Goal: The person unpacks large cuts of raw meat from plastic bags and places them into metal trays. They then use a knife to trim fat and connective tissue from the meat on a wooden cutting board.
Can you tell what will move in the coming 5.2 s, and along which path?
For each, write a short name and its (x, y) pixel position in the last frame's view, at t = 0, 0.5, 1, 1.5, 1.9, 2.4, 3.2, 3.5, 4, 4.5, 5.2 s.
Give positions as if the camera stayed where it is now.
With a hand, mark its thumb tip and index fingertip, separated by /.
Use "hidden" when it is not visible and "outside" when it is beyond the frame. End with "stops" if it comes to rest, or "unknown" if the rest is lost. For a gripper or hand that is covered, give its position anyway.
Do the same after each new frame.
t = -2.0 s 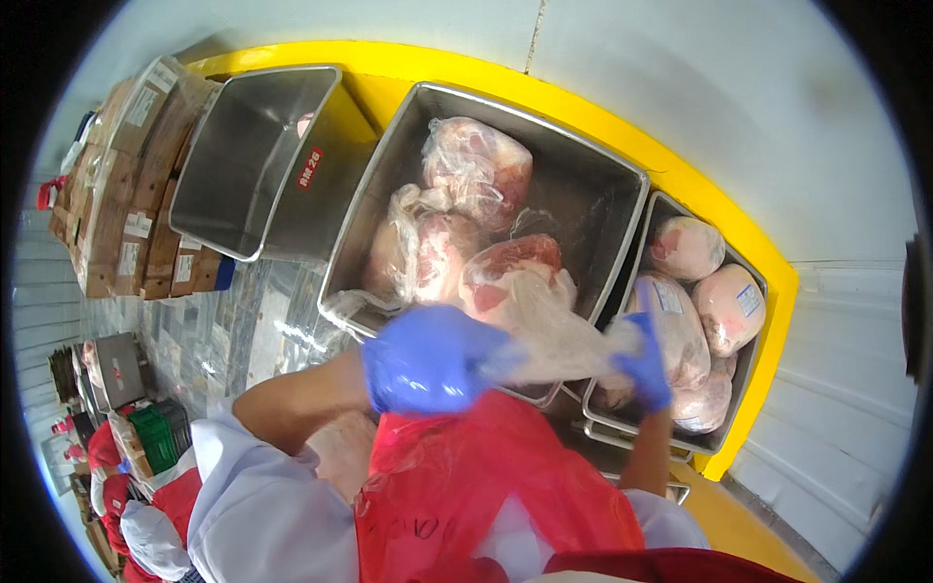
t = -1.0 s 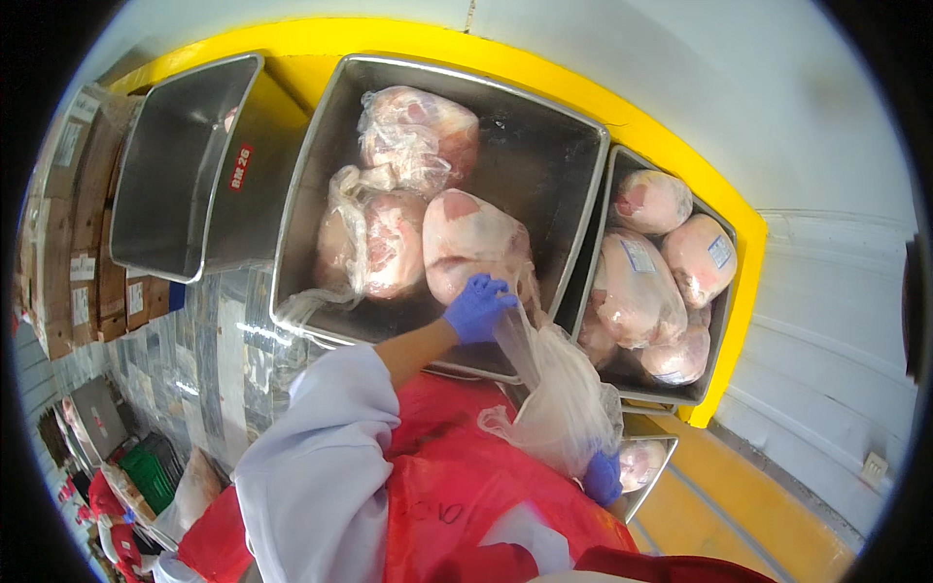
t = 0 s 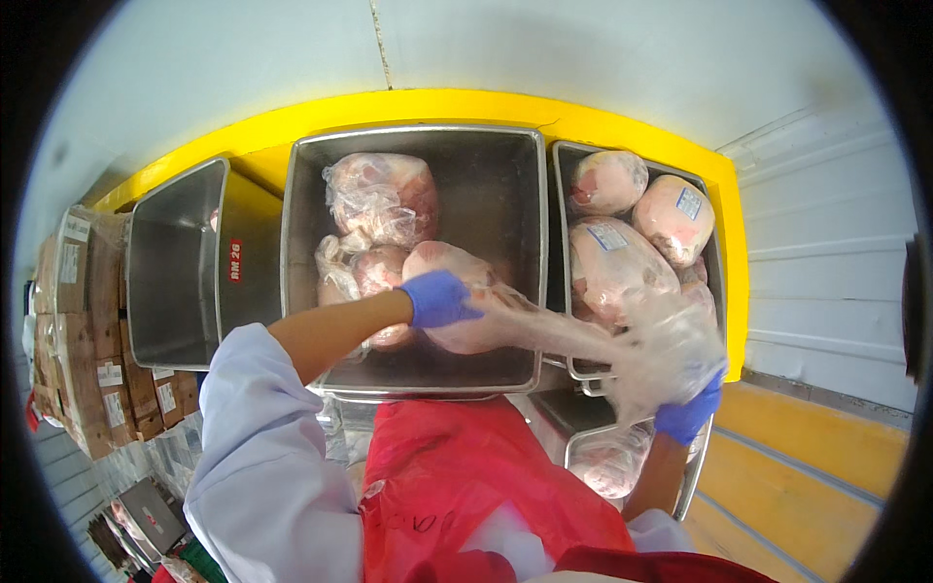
large raw pork leg: (459, 296) (461, 328) (456, 328) (452, 327) (462, 318) (462, 318) (467, 293) (467, 297) (464, 311) stops
clear plastic meat bag: (656, 354) (605, 403) (572, 449) (560, 454) (547, 439) (529, 437) (569, 414) (603, 412) (603, 317) (545, 438) (517, 424)
left hand: (467, 319)/(451, 311) (448, 416)/(432, 402) (495, 351)/(505, 326) (508, 341)/(505, 337) (496, 341)/(494, 339) (510, 276)/(499, 272) (432, 353)/(428, 347) (447, 368)/(436, 365) (456, 251)/(448, 244) (455, 350)/(473, 321) (438, 378)/(440, 375)
right hand: (710, 367)/(705, 344) (655, 408)/(642, 397) (608, 468)/(596, 456) (599, 472)/(586, 460) (580, 451)/(570, 441) (547, 475)/(546, 458) (587, 444)/(602, 422) (654, 428)/(638, 418) (641, 332)/(635, 322) (562, 467)/(556, 458) (535, 446)/(548, 444)

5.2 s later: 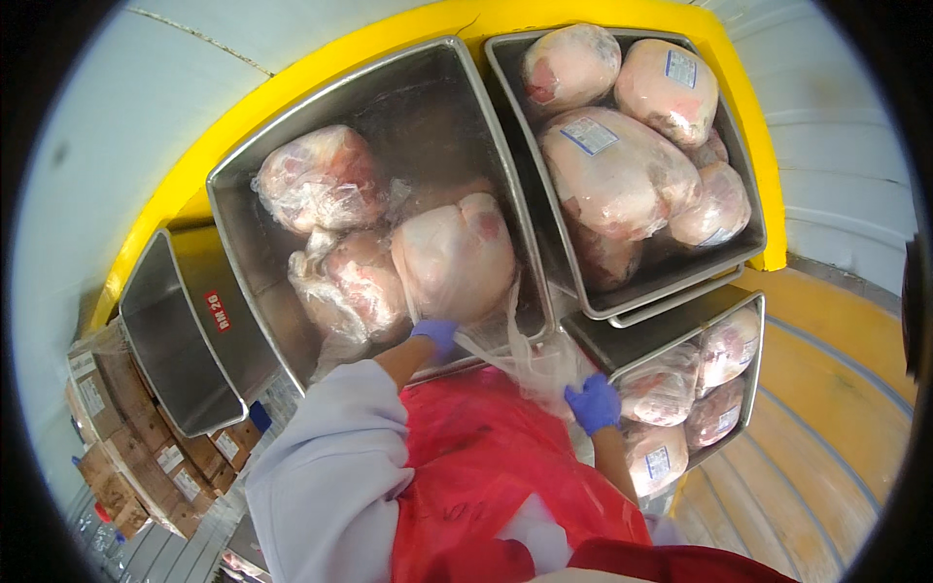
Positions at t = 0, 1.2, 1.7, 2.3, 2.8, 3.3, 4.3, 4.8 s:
large raw pork leg: (455, 258) (447, 240) (468, 241) (468, 251) (468, 251) (468, 251) (468, 251) (456, 244)
clear plastic meat bag: (547, 367) (451, 374) (493, 345) (546, 350) (571, 336) (596, 323) (500, 319) (492, 291)
left hand: (451, 339)/(454, 333) (391, 387)/(404, 378) (455, 290)/(467, 248) (460, 276)/(467, 260) (479, 280)/(477, 280) (529, 313)/(526, 313) (470, 300)/(459, 282) (455, 246)/(454, 241)
right hand: (569, 392)/(584, 383) (483, 416)/(497, 414) (488, 409)/(512, 402) (581, 381)/(584, 366) (616, 358)/(612, 340) (634, 319)/(640, 303) (505, 295)/(492, 300) (500, 262)/(488, 267)

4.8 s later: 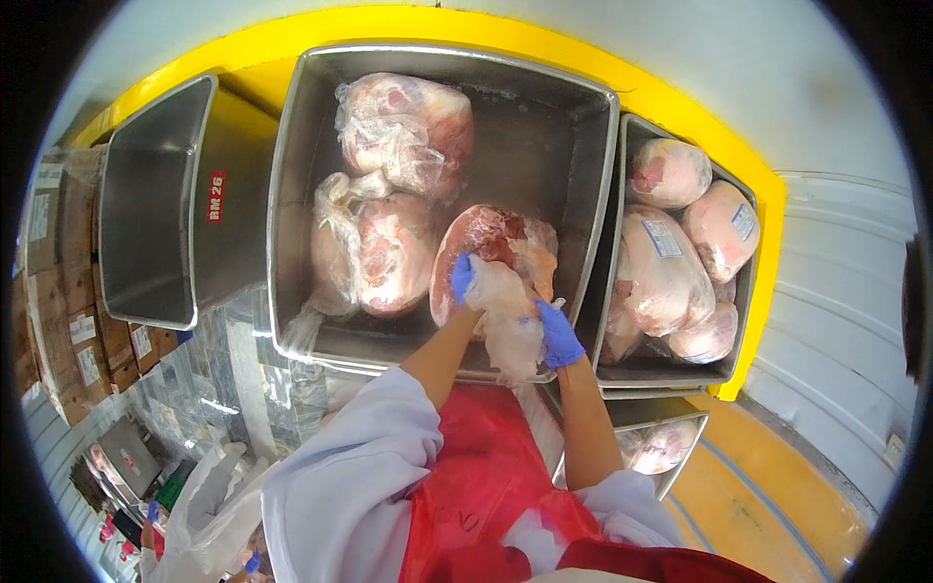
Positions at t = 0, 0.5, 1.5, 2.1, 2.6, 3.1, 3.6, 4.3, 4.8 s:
large raw pork leg: (493, 262) (494, 285) (491, 268) (523, 276) (495, 273) (511, 275) (511, 275) (495, 277) (508, 279)
clear plastic meat bag: (507, 321) (487, 365) (438, 253) (460, 253) (440, 209) (455, 206) (452, 207) (460, 218) (447, 218)
left hand: (487, 263)/(487, 258) (458, 318)/(460, 312) (502, 298)/(501, 292) (511, 273)/(506, 269) (448, 272)/(438, 266) (522, 226)/(510, 220) (518, 348)/(521, 345) (438, 297)/(419, 312) (339, 236)/(339, 245)
right hand: (537, 301)/(520, 299) (508, 373)/(502, 370) (442, 276)/(452, 276) (499, 279)/(500, 276) (507, 329)/(513, 324) (503, 343)/(506, 341) (516, 352)/(521, 346) (484, 332)/(501, 312) (474, 278)/(473, 273)

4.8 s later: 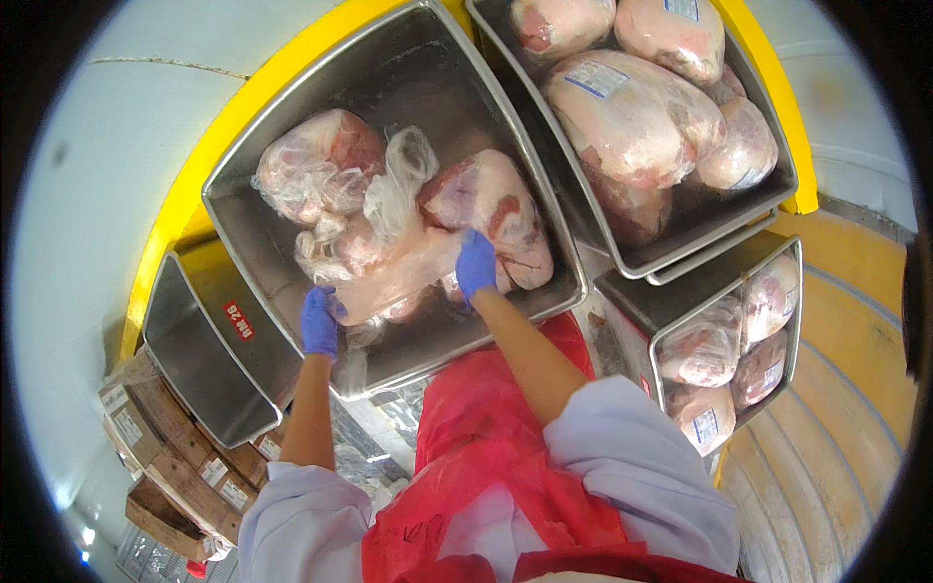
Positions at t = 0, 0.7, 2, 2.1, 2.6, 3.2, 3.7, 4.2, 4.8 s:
large raw pork leg: (488, 223) (478, 208) (457, 204) (457, 212) (456, 200) (471, 208) (480, 216) (484, 230) (484, 218)
clear plastic meat bag: (398, 211) (396, 194) (388, 188) (392, 190) (401, 177) (397, 190) (399, 190) (401, 200) (399, 204)
left hand: (324, 290)/(330, 295) (479, 238)/(465, 245) (422, 232)/(414, 232) (418, 233)/(410, 232) (422, 194)/(409, 188) (348, 248)/(341, 248) (429, 241)/(427, 235) (469, 262)/(460, 262) (477, 225)/(475, 228)
right hand: (461, 242)/(462, 237) (427, 254)/(432, 254) (443, 234)/(447, 185) (441, 233)/(436, 185) (465, 229)/(458, 173) (439, 244)/(435, 215) (466, 262)/(463, 253) (478, 301)/(470, 292) (487, 241)/(478, 230)

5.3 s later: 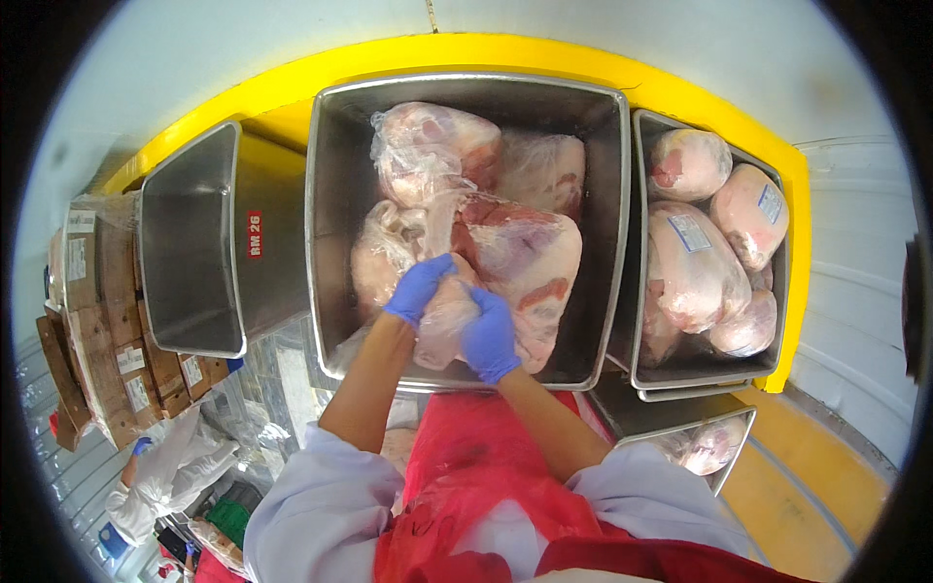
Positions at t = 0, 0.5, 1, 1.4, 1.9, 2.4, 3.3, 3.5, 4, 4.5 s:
large raw pork leg: (507, 284) (425, 263) (399, 275) (415, 274) stops
clear plastic meat bag: (442, 226) (404, 203) (338, 227) (361, 221) stops
black-handled knife: hidden hidden hidden hidden hidden (80, 395) (80, 395) (71, 377) (88, 359) (86, 322)
left hand: (454, 255)/(466, 266) (367, 226)/(369, 232) (404, 288)/(378, 285) (400, 395)/(388, 389) (420, 449)/(422, 450) (334, 447)/(340, 444) (97, 408)/(98, 402) (79, 378)/(80, 377) (86, 366)/(88, 370) (87, 335)/(84, 320)
right hand: (460, 304)/(456, 288) (367, 281)/(364, 272) (331, 194)/(331, 200) (421, 215)/(419, 202) (444, 230)/(450, 233) (297, 278)/(307, 262) (184, 265)/(192, 253) (205, 292)/(216, 280) (285, 394)/(305, 386) (388, 445)/(403, 436)

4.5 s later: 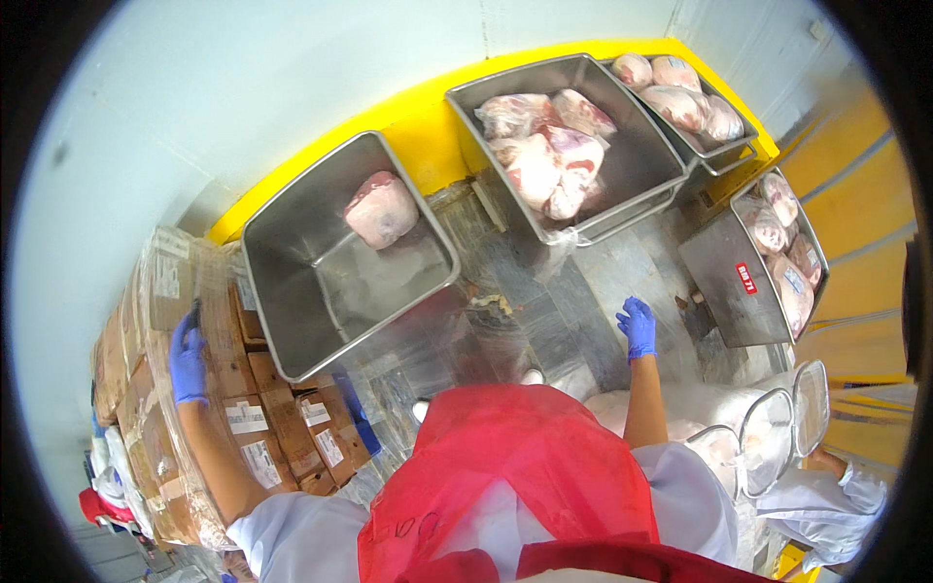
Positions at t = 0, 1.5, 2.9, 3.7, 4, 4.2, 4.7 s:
large raw pork leg: (558, 168) (558, 168) (558, 181) (552, 188) stops
clear plastic meat bag: (509, 155) (509, 155) (497, 160) (490, 165) (494, 161) (489, 161) (484, 163)
black-handled knife: (194, 313) (565, 199) (593, 184) (578, 172) (583, 183) stops
left hand: (191, 333)/(187, 317) (577, 218)/(557, 211) (625, 187)/(603, 192) (599, 181)/(579, 186) (614, 191)/(593, 196) stops
right hand: (625, 300)/(627, 296) (618, 144)/(610, 135) (516, 178)/(504, 175) (500, 176)/(496, 172) (502, 173)/(501, 168) (501, 174)/(497, 168) (492, 164)/(484, 173)

